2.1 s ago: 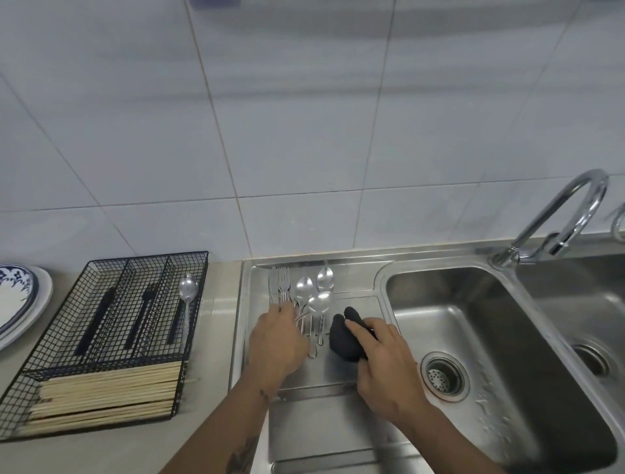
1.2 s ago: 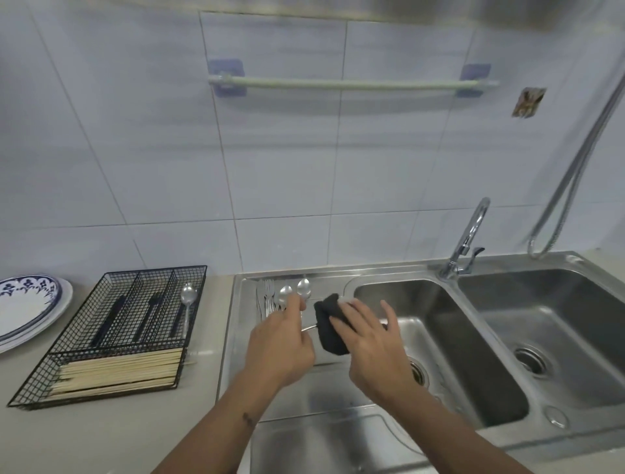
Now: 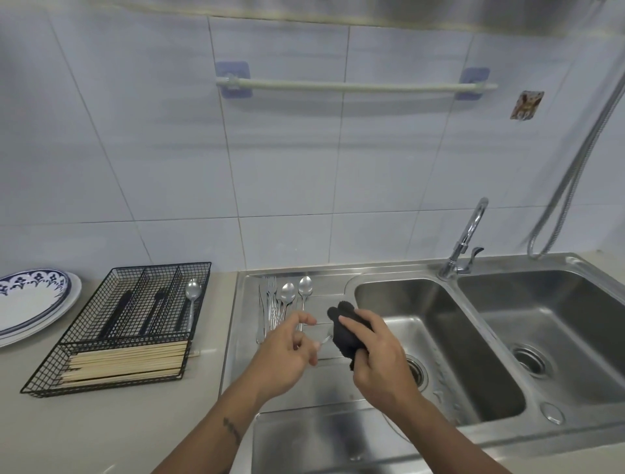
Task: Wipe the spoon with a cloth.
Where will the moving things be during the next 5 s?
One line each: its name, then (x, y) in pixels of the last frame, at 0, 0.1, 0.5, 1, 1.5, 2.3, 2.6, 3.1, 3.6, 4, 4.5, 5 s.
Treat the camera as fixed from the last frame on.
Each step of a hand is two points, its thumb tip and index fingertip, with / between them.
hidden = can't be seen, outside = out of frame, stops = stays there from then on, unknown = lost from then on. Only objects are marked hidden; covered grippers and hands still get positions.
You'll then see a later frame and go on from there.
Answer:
black cloth: (347, 330) (339, 332) (359, 325) (327, 334) (338, 332) (313, 322) (323, 332) (288, 319) (308, 313) (316, 314) (332, 319) (317, 293)
steel spoon: (325, 341) (323, 346) (303, 345) (310, 329) (317, 324) (293, 323) (280, 324) (198, 303) (183, 298) (182, 309) stops
left hand: (315, 339)/(318, 323) (318, 345)/(322, 324) (304, 350)/(310, 333) (304, 330)/(305, 325) (305, 323)/(307, 317) (295, 318)/(297, 316) (270, 322)/(272, 321) (196, 298)/(204, 298) (189, 298)/(191, 297) (277, 308)/(277, 308) (286, 314)/(281, 307) (289, 312)/(292, 314)
right hand: (365, 350)/(342, 318) (357, 354)/(335, 325) (375, 345)/(355, 315) (344, 358)/(325, 320) (359, 351)/(339, 322) (333, 356)/(315, 315) (337, 346)/(322, 315) (303, 325)/(283, 308) (323, 322)/(303, 305) (331, 324)/(312, 305) (347, 330)/(330, 308) (333, 309)/(319, 283)

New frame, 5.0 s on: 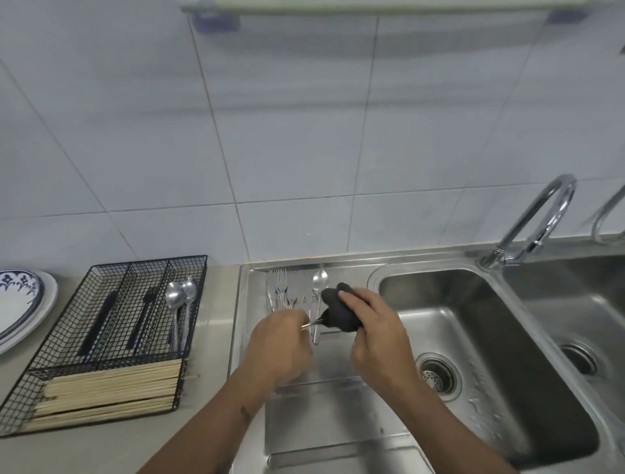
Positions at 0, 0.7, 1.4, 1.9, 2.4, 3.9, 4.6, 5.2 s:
black cloth: (340, 309) (394, 339) (377, 372) (371, 362) (340, 359) (321, 363) (305, 328) (336, 321)
steel spoon: (312, 324) (347, 352) (346, 375) (334, 361) (315, 352) (303, 342) (179, 311) (179, 305)
left hand: (303, 328)/(307, 330) (315, 352)/(323, 359) (332, 371)/(344, 395) (334, 366)/(334, 359) (318, 335)/(327, 338) (294, 340)/(303, 342) (175, 305)/(185, 313) (194, 306)/(201, 291)
right hand: (361, 331)/(341, 295) (419, 372)/(397, 320) (407, 406)/(375, 356) (405, 400)/(372, 340) (367, 413)/(337, 351) (347, 405)/(322, 349) (326, 339)/(295, 310) (350, 337)/(329, 304)

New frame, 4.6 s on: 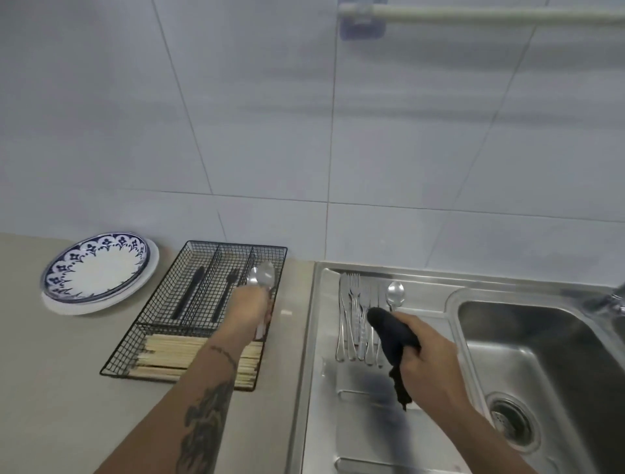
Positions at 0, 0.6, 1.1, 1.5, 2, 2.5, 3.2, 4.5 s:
black cloth: (393, 340) (422, 339) (450, 355) (457, 357) (463, 340) (471, 361) (472, 395) (441, 383)
steel spoon: (390, 315) (390, 315) (392, 313) (397, 319) (405, 340) (436, 351) (433, 392) (407, 348)
left hand: (262, 292)/(270, 301) (279, 296)/(285, 283) (397, 330)/(386, 321) (394, 333)/(385, 319) (400, 339)/(394, 347) (440, 351)/(427, 354) (422, 397)/(429, 419) (404, 350)/(396, 342)
right hand: (413, 356)/(385, 320) (437, 360)/(416, 320) (464, 376)/(444, 335) (473, 376)/(453, 337) (476, 371)/(460, 322) (481, 426)/(462, 363) (506, 449)/(472, 381) (460, 423)/(439, 357)

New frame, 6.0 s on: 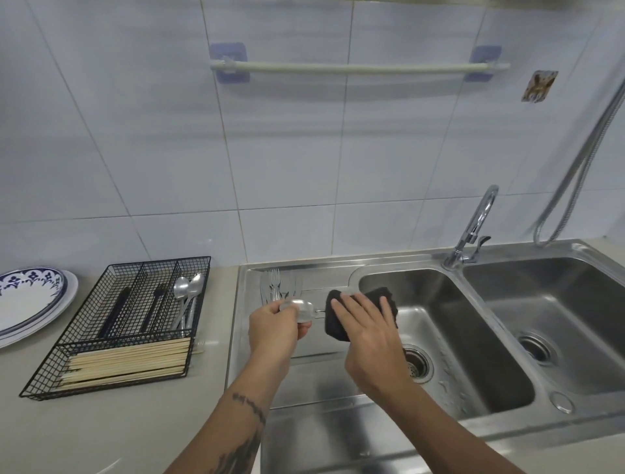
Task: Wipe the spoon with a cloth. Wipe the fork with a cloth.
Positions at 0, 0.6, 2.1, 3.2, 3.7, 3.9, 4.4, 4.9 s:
black cloth: (347, 315) (295, 318) (317, 301) (331, 294) (338, 304) (341, 303) (316, 293) (338, 291)
steel spoon: (323, 312) (278, 310) (187, 302) stops
steel fork: hidden hidden (273, 293) (277, 284) (306, 302) (317, 297) (300, 295) (287, 306)
left hand: (292, 307)/(295, 301) (269, 306)/(270, 306) (244, 275)/(249, 274) (269, 287)/(285, 288) (295, 302)/(303, 308) (303, 293)/(312, 299) (291, 292)/(300, 302) (285, 314)/(290, 317)
right hand: (355, 350)/(336, 304) (311, 341)/(294, 305) (329, 307)/(307, 282) (344, 304)/(321, 277) (353, 339)/(340, 298) (350, 342)/(335, 298) (334, 317)/(314, 283) (353, 311)/(337, 279)

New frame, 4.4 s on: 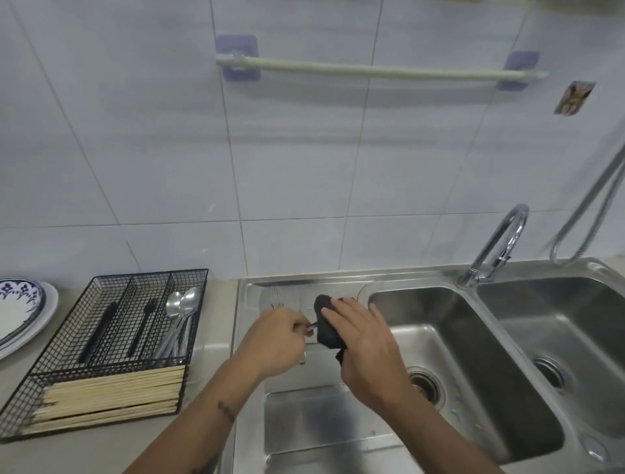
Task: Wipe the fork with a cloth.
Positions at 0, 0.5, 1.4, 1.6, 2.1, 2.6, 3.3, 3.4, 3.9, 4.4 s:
black cloth: (329, 324) (352, 318) (326, 336) (342, 336) (324, 319) (309, 335) (277, 322) (275, 322) (303, 317) (331, 332)
steel fork: (311, 326) (295, 337) (302, 320) (313, 328) (299, 316) (289, 321) (142, 327) (130, 315) (139, 318) (148, 322)
left hand: (300, 321)/(310, 331) (293, 343)/(298, 348) (295, 314)/(301, 311) (313, 324)/(313, 323) (293, 309)/(296, 307) (282, 315)/(289, 312) (145, 303)/(150, 306) (133, 307)/(138, 301) (175, 294)/(179, 283) (280, 323)/(273, 312)
right hand: (350, 352)/(328, 312) (369, 343)/(350, 305) (338, 358)/(322, 317) (354, 353)/(331, 322) (340, 343)/(325, 305) (316, 366)/(304, 316) (295, 344)/(271, 308) (293, 345)/(267, 309) (319, 335)/(296, 304) (346, 351)/(324, 318)

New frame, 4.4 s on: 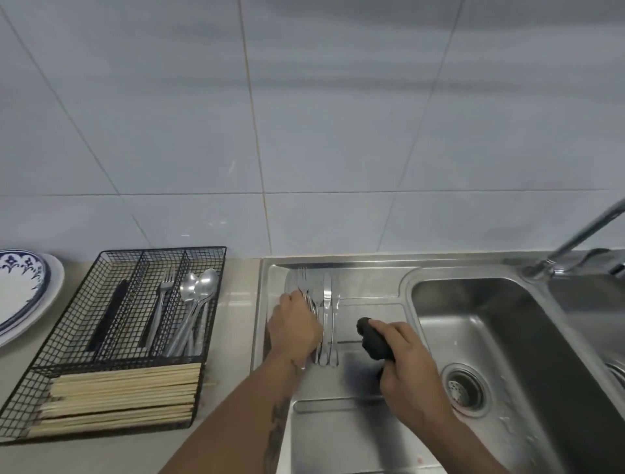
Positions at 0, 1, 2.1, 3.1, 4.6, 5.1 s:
black cloth: (375, 340) (385, 326) (371, 347) (365, 347) (357, 355) (367, 333)
steel fork: (304, 318) (327, 317) (348, 351) (342, 337) (331, 335) (295, 330)
left hand: (310, 315)/(302, 301) (320, 312)/(328, 318) (338, 342)/(345, 361) (345, 325)/(350, 328) (329, 326)/(336, 330) (283, 318)/(292, 327)
right hand: (393, 366)/(367, 323) (406, 356)/(380, 306) (386, 389)/(365, 334) (386, 382)/(364, 321) (376, 387)/(353, 337) (387, 361)/(362, 307)

